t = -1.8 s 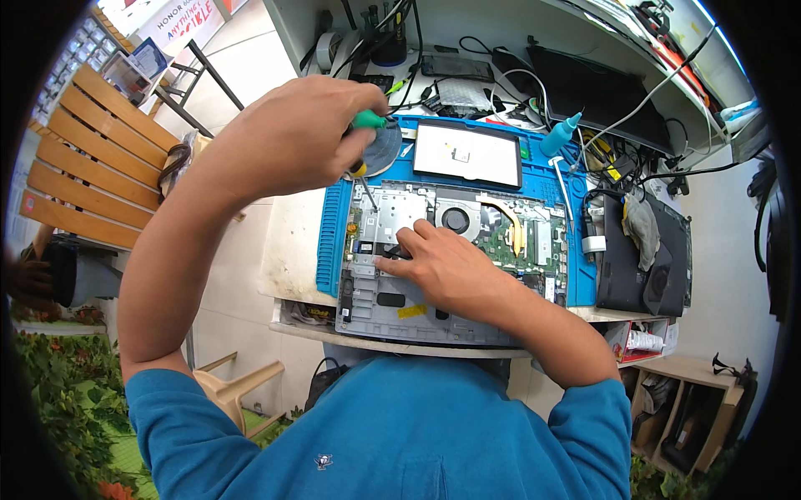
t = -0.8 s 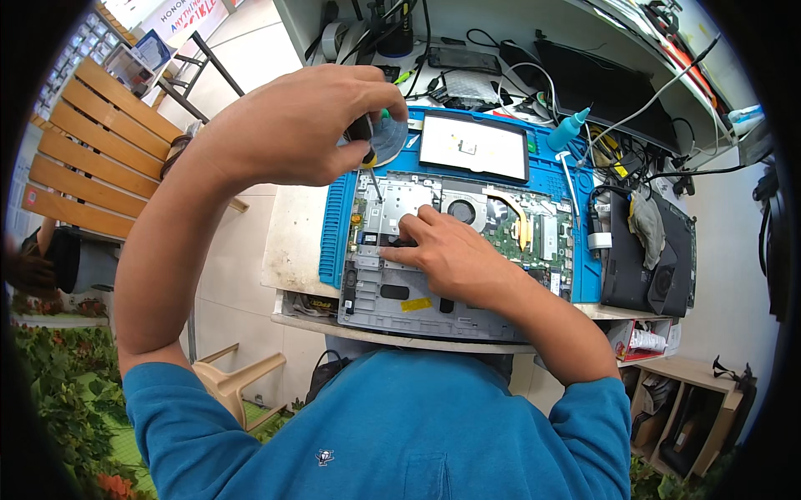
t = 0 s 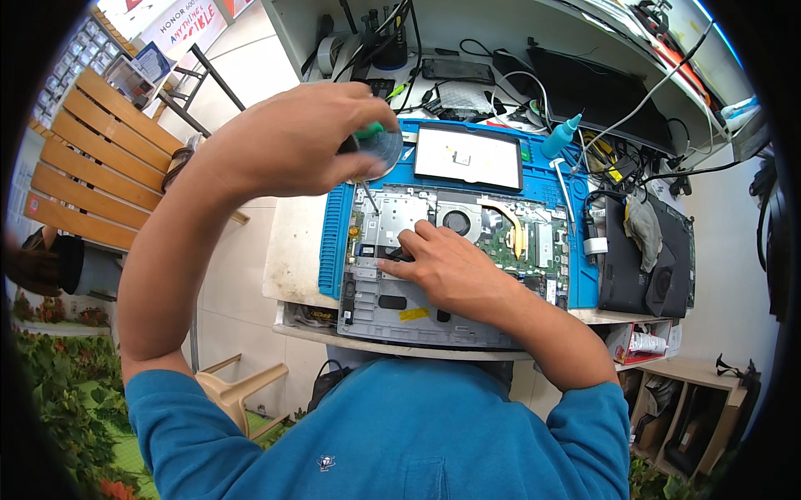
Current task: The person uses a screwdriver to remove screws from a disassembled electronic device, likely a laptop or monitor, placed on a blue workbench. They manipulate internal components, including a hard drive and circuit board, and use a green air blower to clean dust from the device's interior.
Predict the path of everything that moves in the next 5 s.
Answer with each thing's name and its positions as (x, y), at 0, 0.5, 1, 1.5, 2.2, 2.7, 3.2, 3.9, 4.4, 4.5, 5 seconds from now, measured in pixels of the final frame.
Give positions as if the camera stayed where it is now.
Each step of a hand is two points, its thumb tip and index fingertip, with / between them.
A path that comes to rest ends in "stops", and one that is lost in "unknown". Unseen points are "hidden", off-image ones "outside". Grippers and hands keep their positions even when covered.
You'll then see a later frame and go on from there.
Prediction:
yellow and black screwdriver: (358, 170) (352, 173) (355, 165) (354, 173) (303, 124) (297, 253) (318, 260) (314, 265) (379, 291) stops
left hand: (367, 154)/(384, 131) (363, 156)/(371, 129) (369, 171)/(384, 146) (356, 160)/(364, 141) (316, 126)/(331, 60) (312, 265)/(335, 221) (340, 279)/(353, 238) (336, 282)/(345, 243) (388, 299)/(405, 270) (386, 301)/(404, 269) (379, 306)/(408, 268)
right hand: (414, 275)/(387, 263) (414, 274)/(388, 262) (413, 275)/(387, 262) (414, 274)/(387, 260) (415, 276)/(388, 260) (469, 284)/(438, 261) (432, 261)/(435, 227) (431, 254)/(437, 214) (429, 253)/(433, 209) (427, 253)/(432, 210) (439, 271)/(433, 251)

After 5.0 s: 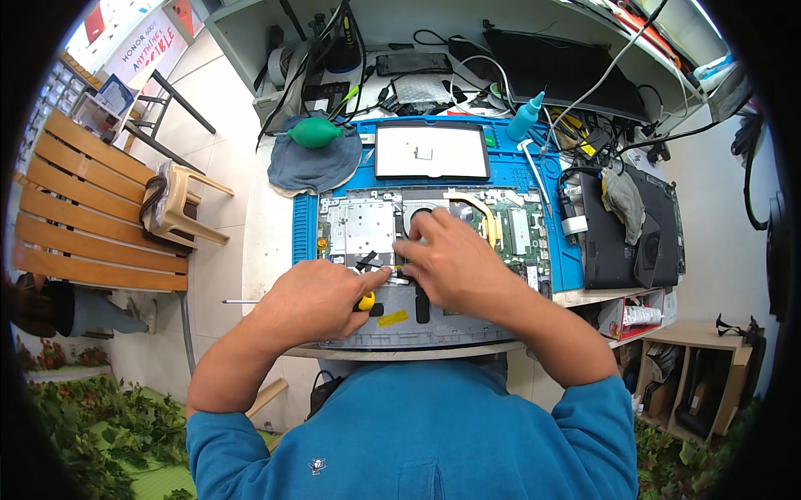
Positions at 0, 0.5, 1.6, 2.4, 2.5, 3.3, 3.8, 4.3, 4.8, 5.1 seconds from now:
yellow and black screwdriver: (358, 301) (354, 305) (357, 304) (356, 303) (357, 303) (354, 302) (352, 302) (352, 300) (347, 296) (260, 261)
left hand: (357, 315)/(381, 272) (356, 316)/(380, 274) (354, 317)/(384, 272) (354, 315)/(381, 273) (356, 315)/(381, 274) (351, 314)/(382, 271) (348, 315)/(385, 272) (351, 317)/(383, 272) (354, 307)/(373, 264) (273, 272)/(274, 216)
right hand: (413, 272)/(404, 252) (421, 278)/(403, 255) (397, 201)/(408, 199) (407, 199)/(404, 200) (407, 202)/(401, 199) (413, 233)/(398, 218) (400, 267)/(400, 227) (398, 267)/(402, 228) (411, 268)/(411, 219) (533, 288)/(547, 267)

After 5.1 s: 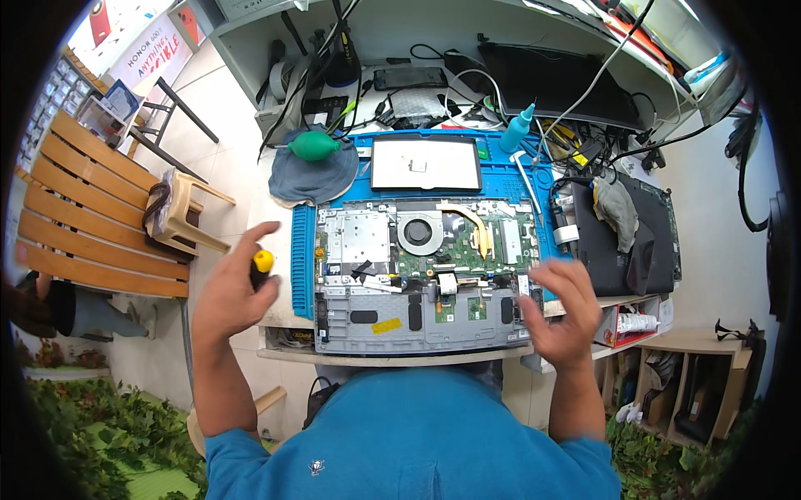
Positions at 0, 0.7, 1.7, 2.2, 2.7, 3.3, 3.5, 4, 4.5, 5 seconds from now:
yellow and black screwdriver: (259, 269) (243, 261) (331, 157) (325, 175) (326, 164) (320, 151) stops
small wireless card: (417, 165) (417, 165) (417, 165) (417, 165) (417, 165) (422, 165) (424, 165) (384, 104) (430, 311) (492, 164)
left hand: (272, 280)/(273, 225) (248, 265)/(237, 223) (327, 176)/(342, 138) (316, 189)/(332, 159) (313, 183)/(313, 161) (411, 171)/(425, 157) (415, 169)/(429, 155) (383, 122)/(388, 99) (412, 321)/(435, 291) (373, 170)/(357, 174)
right hand: (523, 296)/(536, 275) (479, 381)/(488, 367) unknown

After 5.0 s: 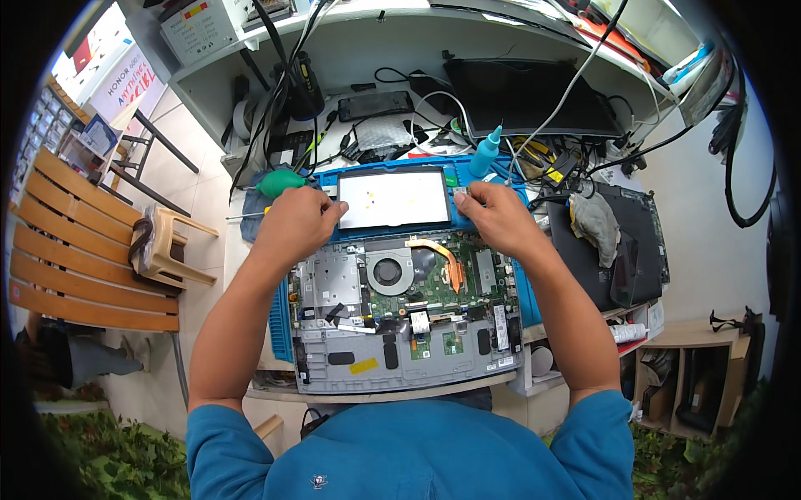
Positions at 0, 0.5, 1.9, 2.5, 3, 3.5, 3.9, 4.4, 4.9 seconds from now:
white tray with black rim: (394, 199) (394, 200) (405, 112) (409, 127) (415, 192) stops
small wireless card: (461, 192) (459, 198) (490, 113) (486, 126) (464, 190) (422, 346) (406, 391) (397, 400) (387, 392)
left hand: (340, 209)/(326, 213) (342, 225)/(331, 225) (335, 136)/(327, 144) (338, 151)/(330, 159) (359, 208)/(351, 209) (402, 363)/(416, 338) (388, 399)/(398, 390) (383, 401)/(391, 392) (374, 396)/(377, 380)
right hand: (457, 197)/(470, 213) (455, 201)/(463, 220) (485, 114)/(492, 142) (481, 130)/(483, 150) (464, 194)/(475, 207) (414, 352)/(427, 368) (399, 401)/(410, 411) (404, 399)/(403, 402) (402, 407)/(401, 410)

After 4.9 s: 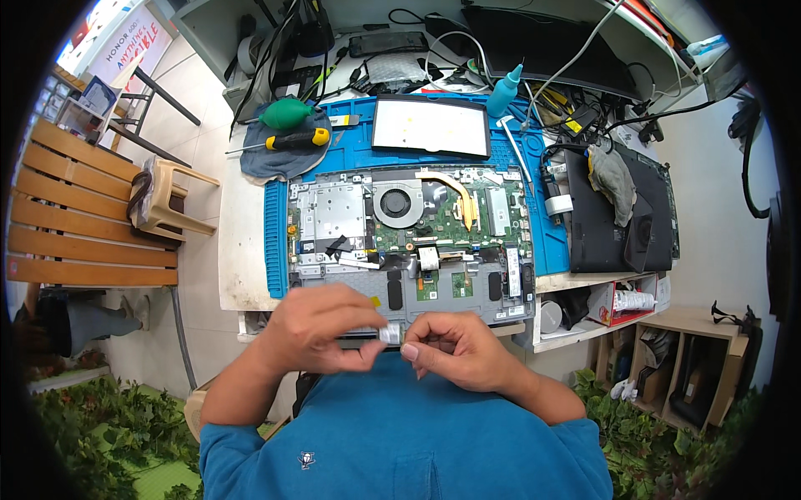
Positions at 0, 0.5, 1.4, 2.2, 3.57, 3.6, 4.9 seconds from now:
small wireless card: (390, 334) (381, 235) (387, 238) stops
left hand: (375, 338)/(379, 319) (372, 245)/(372, 230) (375, 247)/(375, 234) (378, 249)/(378, 237) (362, 267)/(369, 247) (363, 269)/(370, 249) (268, 163)/(267, 143)
right hand: (405, 352)/(404, 356) (416, 354)/(407, 335) (530, 264)/(535, 248) (532, 263)/(533, 246) (390, 302)/(397, 245) (389, 302)/(397, 244) (456, 285)/(472, 235)

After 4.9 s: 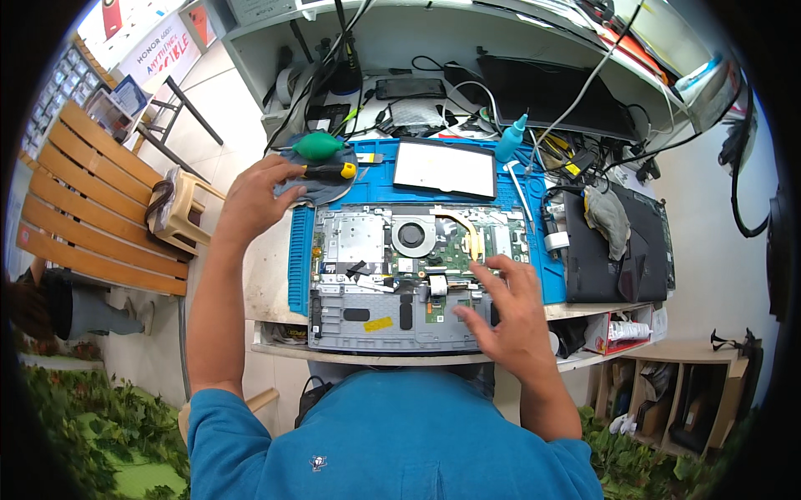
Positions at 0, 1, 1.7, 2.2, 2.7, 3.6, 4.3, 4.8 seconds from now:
opened laptop base with motherboard: (421, 278) (427, 278) (430, 279) (538, 302) (630, 246) (637, 248) stops
blue squeeze bottle: (511, 140) (511, 140) (511, 140) (511, 140) (511, 140) (511, 140) (511, 128) (441, 82)
left hand: (300, 189)/(300, 171) (299, 266)/(299, 267) (289, 288)/(298, 282) (354, 290)/(364, 271) (592, 242)/(579, 242) (517, 180)/(510, 172) (520, 138)/(504, 110) (455, 74)/(442, 66)
right hand: (462, 310)/(478, 266) (528, 294)/(525, 290) (528, 293)/(520, 291) (624, 324)/(611, 316) (676, 266)/(670, 266) (629, 187)/(620, 185) (606, 100)/(588, 116) (532, 80)/(556, 80)

